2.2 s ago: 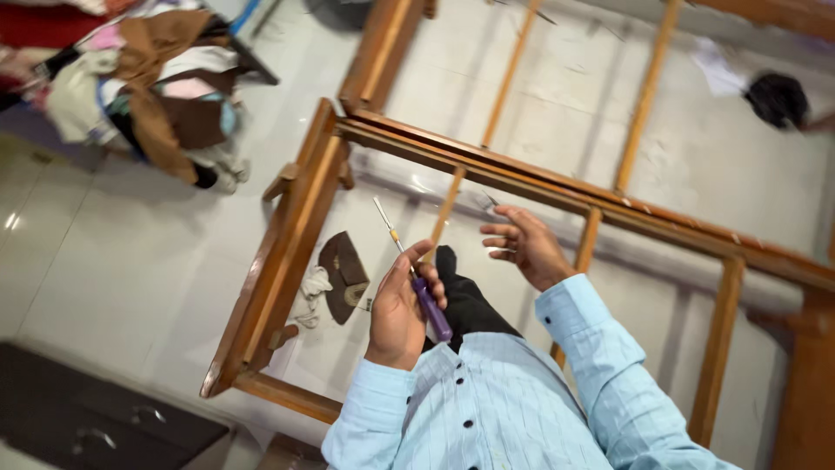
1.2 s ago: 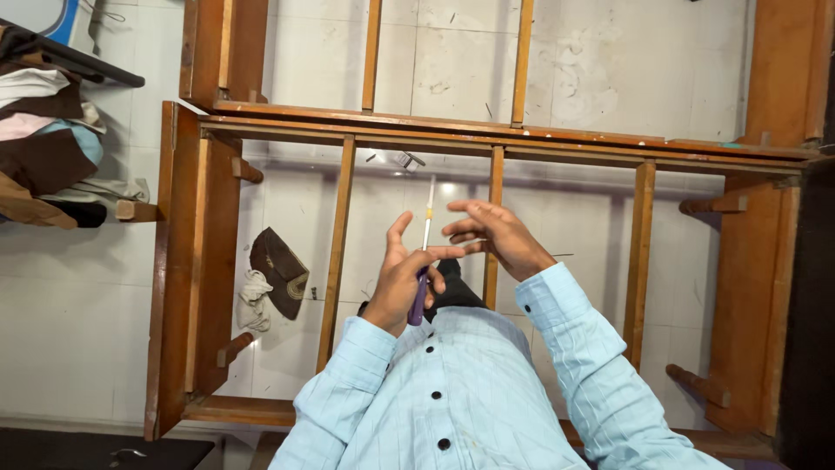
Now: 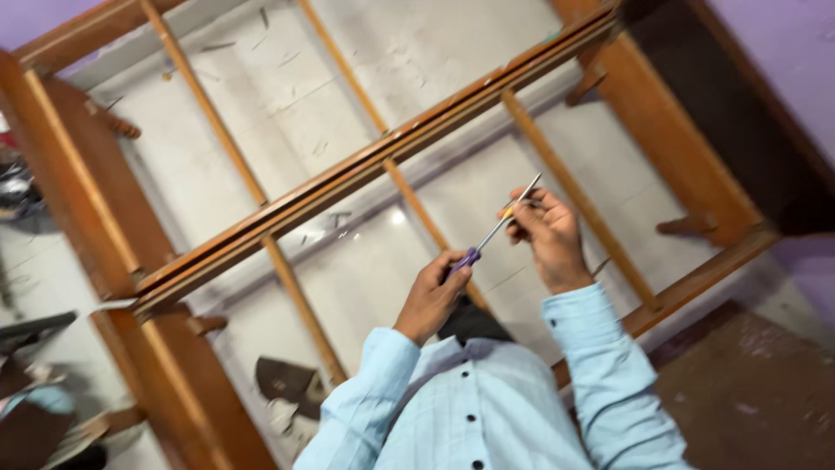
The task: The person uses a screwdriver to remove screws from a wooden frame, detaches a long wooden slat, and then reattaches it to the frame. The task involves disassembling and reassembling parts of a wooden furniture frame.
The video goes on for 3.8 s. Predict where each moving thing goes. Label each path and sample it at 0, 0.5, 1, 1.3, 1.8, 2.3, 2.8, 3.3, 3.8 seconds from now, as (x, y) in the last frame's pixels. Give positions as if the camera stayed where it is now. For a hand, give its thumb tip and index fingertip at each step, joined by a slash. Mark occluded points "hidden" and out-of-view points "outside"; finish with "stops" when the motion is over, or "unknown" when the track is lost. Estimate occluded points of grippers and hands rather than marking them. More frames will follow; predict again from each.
purple-handled screwdriver: (488, 236) (545, 185) (539, 127) (538, 125) (516, 171) (506, 173) (502, 176) (508, 168) (522, 116)
long wooden slat: (578, 198) (578, 198) (578, 198) (578, 198) (578, 198) (569, 195) (571, 187) (572, 163) (566, 145)
left hand: (469, 267)/(476, 259) (526, 221)/(527, 218) (532, 144)/(535, 144) (539, 129)/(538, 139) (528, 174)/(514, 172) (517, 175)/(504, 169) (510, 180)/(511, 181) (520, 169)/(520, 175) (557, 127)/(530, 113)
right hand: (517, 203)/(513, 196) (578, 155)/(567, 154) (563, 103)/(558, 104) (553, 114)/(548, 116) (542, 157)/(540, 162) (539, 166)/(560, 162) (542, 163)/(553, 165) (554, 145)/(566, 145) (567, 149)/(582, 139)

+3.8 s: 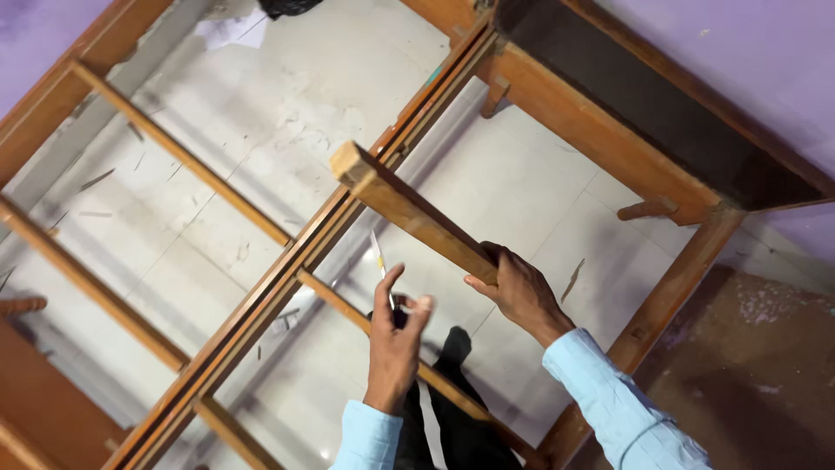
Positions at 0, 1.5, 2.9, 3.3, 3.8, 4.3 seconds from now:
purple-handled screwdriver: (388, 287) outside outside outside outside outside
long wooden slat: (470, 257) outside outside outside outside outside
left hand: (431, 300)/(402, 268) outside outside outside outside outside
right hand: (467, 277)/(484, 249) outside outside outside outside outside

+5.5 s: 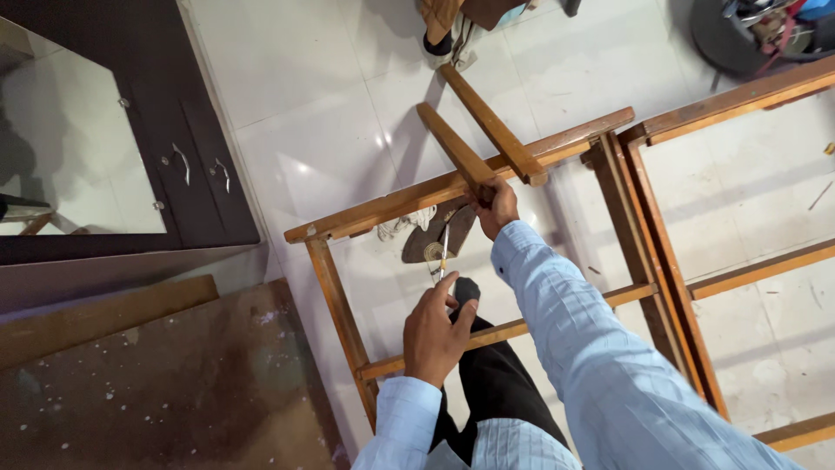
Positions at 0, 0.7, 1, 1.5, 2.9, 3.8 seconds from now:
purple-handled screwdriver: (441, 274) (449, 283) (446, 294) (443, 298) (441, 287) (429, 344)
long wooden slat: (459, 153) (455, 141) (453, 136) (448, 124) (442, 131) (533, 176)
left hand: (473, 302)/(454, 271) (478, 310)/(460, 287) (475, 319)/(458, 294) (470, 323)/(454, 298) (466, 301)/(455, 291) (452, 372)/(447, 346)
right hand: (490, 179)/(479, 178) (490, 190)/(484, 197) (493, 196)/(488, 199) (496, 199)/(493, 199) (475, 183)/(466, 195) (673, 170)/(649, 184)

